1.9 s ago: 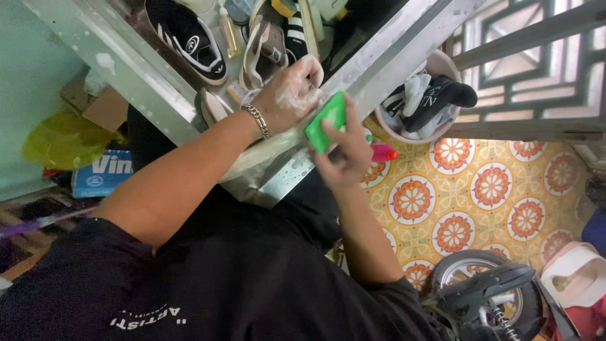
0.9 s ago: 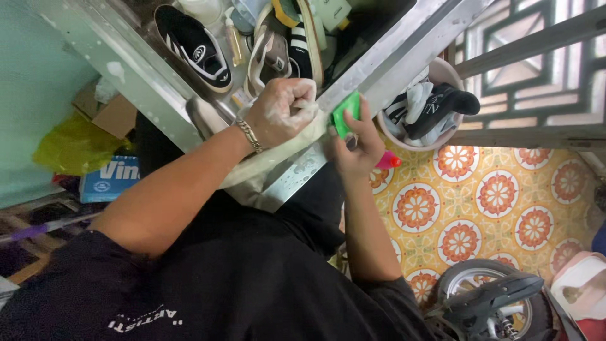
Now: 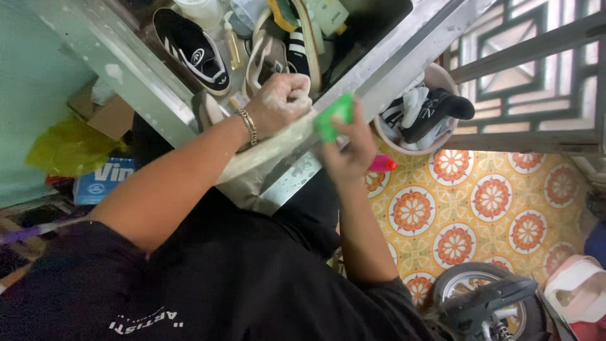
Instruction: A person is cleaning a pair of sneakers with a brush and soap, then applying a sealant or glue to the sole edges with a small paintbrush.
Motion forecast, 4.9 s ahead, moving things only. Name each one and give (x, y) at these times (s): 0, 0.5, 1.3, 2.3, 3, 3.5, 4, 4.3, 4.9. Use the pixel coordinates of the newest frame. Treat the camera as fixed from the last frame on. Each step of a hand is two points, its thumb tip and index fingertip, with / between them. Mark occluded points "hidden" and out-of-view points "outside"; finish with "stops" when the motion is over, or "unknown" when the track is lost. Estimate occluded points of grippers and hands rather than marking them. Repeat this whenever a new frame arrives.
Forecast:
green scrub brush: (334, 117) (334, 114) (282, 144) (317, 123) (355, 115) (367, 104) (363, 102) (359, 101) (312, 115)
beige and white sneaker with brown sole: (268, 147) (272, 138) (267, 138) (269, 144) (279, 99) (278, 113) (278, 110) (278, 110) (257, 107)
left hand: (304, 99)/(297, 107) (311, 95)/(312, 99) (310, 98)/(303, 93) (308, 101)/(304, 101) (308, 128)/(281, 121) (303, 134)/(282, 136) (306, 137)/(285, 114) (304, 136)/(288, 118) (299, 131)/(281, 108)
right hand: (322, 131)/(332, 122) (317, 127)/(324, 116) (273, 171)/(276, 149) (305, 136)/(314, 128) (323, 128)/(343, 115) (337, 118)/(361, 102) (322, 127)/(343, 110) (331, 117)/(354, 100) (293, 144)/(305, 122)

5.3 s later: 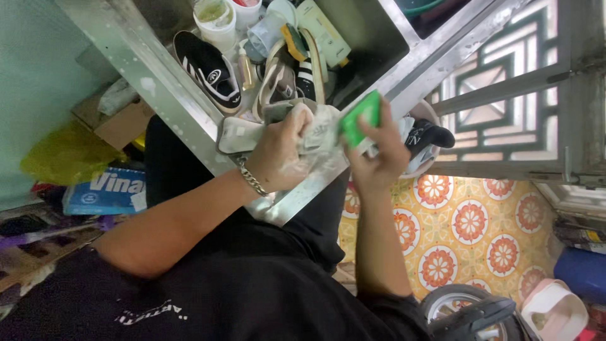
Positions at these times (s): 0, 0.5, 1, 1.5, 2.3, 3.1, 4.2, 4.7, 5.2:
green scrub brush: (360, 118) (348, 130) (314, 162) (295, 156) (322, 107) (331, 149) (331, 181) (353, 116) hidden
beige and white sneaker with brown sole: (295, 128) (290, 135) (274, 149) (259, 151) (242, 157) (233, 170) (287, 133) (286, 121) (276, 49)
left hand: (318, 152)/(304, 135) (305, 160)/(296, 146) (299, 176)/(268, 160) (258, 209)/(240, 154) (214, 211)/(208, 184) (285, 161)/(283, 168) (327, 158)/(320, 170) (302, 153)/(300, 132) (283, 35)/(274, 13)
right hand: (344, 135)/(357, 120) (331, 146)/(344, 131) (300, 182)/(309, 165) (278, 175)/(285, 159) (298, 119)/(307, 110) (343, 161)/(333, 148) (317, 200)/(331, 185) (334, 127)/(353, 113) (257, 75)/(306, 39)

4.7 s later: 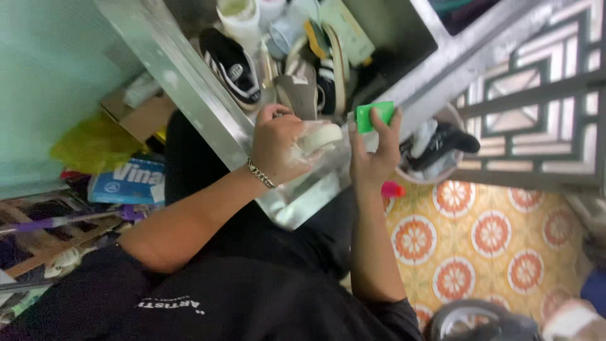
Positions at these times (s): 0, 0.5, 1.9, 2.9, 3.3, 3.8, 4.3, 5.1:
green scrub brush: (374, 117) hidden (333, 56) stops
beige and white sneaker with brown sole: (305, 118) (298, 44) (297, 47) (293, 30) (294, 34) (301, 11) (308, 15) (310, 29)
left hand: (319, 152)/(319, 130) (307, 30)/(299, 7) (256, 97)/(253, 82) (254, 79)/(251, 64) (261, 39)/(265, 59) (283, 14)/(287, 14) (278, 28)/(294, 8) (310, 85)/(300, 75)
right hand: (354, 127)/(375, 114) (278, 70)/(330, 34) (276, 77)/(318, 42) (270, 45)/(313, 23) (280, 16)/(298, 6) outside outside outside/(313, 10)

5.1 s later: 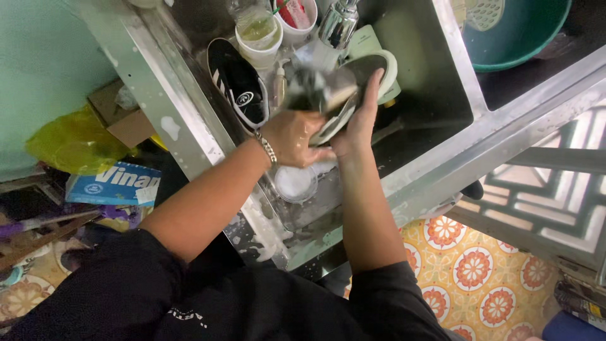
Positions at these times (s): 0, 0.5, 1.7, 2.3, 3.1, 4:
green scrub brush: (356, 95) (356, 95) (356, 95) (379, 82) (359, 84) (327, 99)
beige and white sneaker with brown sole: (341, 95) (318, 120) (309, 126) (308, 124) (325, 111) (318, 106)
left hand: (330, 155)/(320, 137) (293, 85)/(299, 86) (335, 107)/(323, 87) (332, 105)/(328, 80) (345, 99)/(336, 76) (328, 96)/(322, 77)
right hand: (382, 57)/(347, 65) (355, 80)/(320, 75) (335, 119)/(334, 94) (370, 87)/(373, 76) (342, 97)/(368, 78) (305, 109)/(329, 90)

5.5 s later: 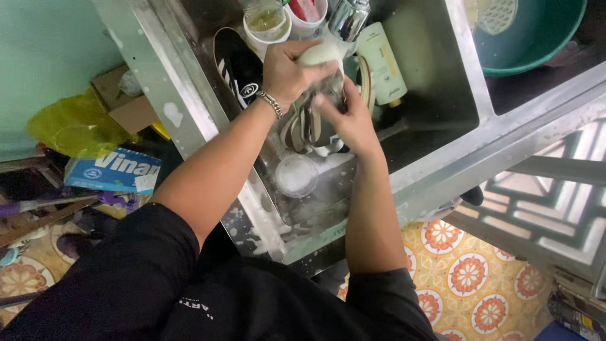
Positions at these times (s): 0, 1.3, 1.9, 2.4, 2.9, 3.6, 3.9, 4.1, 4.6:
beige and white sneaker with brown sole: (320, 81) (326, 79) (306, 62) (304, 58) (309, 63) (308, 60) (311, 68) (316, 73) (302, 106)
left hand: (337, 63)/(323, 44) (315, 40)/(327, 47) (297, 24)/(301, 20) (296, 18)/(299, 11) (301, 21)/(310, 23) (301, 10)/(318, 32) (297, 13)/(321, 14) (304, 31)/(323, 50) (319, 46)/(331, 45)
right hand: (318, 97)/(328, 74) (340, 66)/(363, 45) (291, 84)/(306, 69) (284, 88)/(305, 72) (285, 81)/(294, 88) (296, 86)/(310, 94) (317, 84)/(369, 33) (345, 66)/(352, 54) (341, 61)/(339, 84)

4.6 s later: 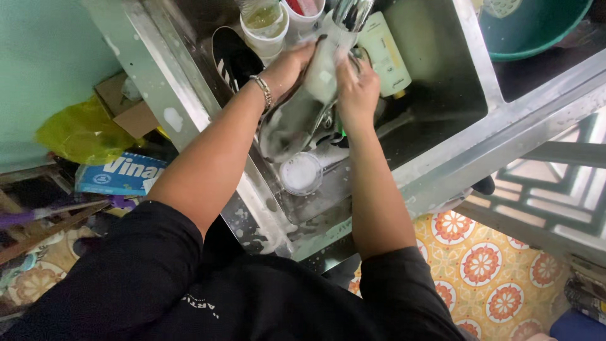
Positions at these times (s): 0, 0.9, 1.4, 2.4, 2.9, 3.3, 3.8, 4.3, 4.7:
beige and white sneaker with brown sole: (303, 104) (313, 108) (312, 99) (340, 100) (394, 71) (402, 73) (384, 110) (280, 170) (213, 126)
left hand: (317, 43)/(329, 40) (364, 45)/(340, 47) (339, 25)/(324, 48) (320, 9)/(323, 5) unknown
right hand: (341, 56)/(339, 80) (368, 40)/(350, 58) (331, 51)/(355, 39) (376, 64)/(370, 68) (388, 97)/(436, 66) (409, 82)/(441, 77) (450, 96)/(418, 98) (318, 134)/(306, 116) (286, 101)/(291, 90)

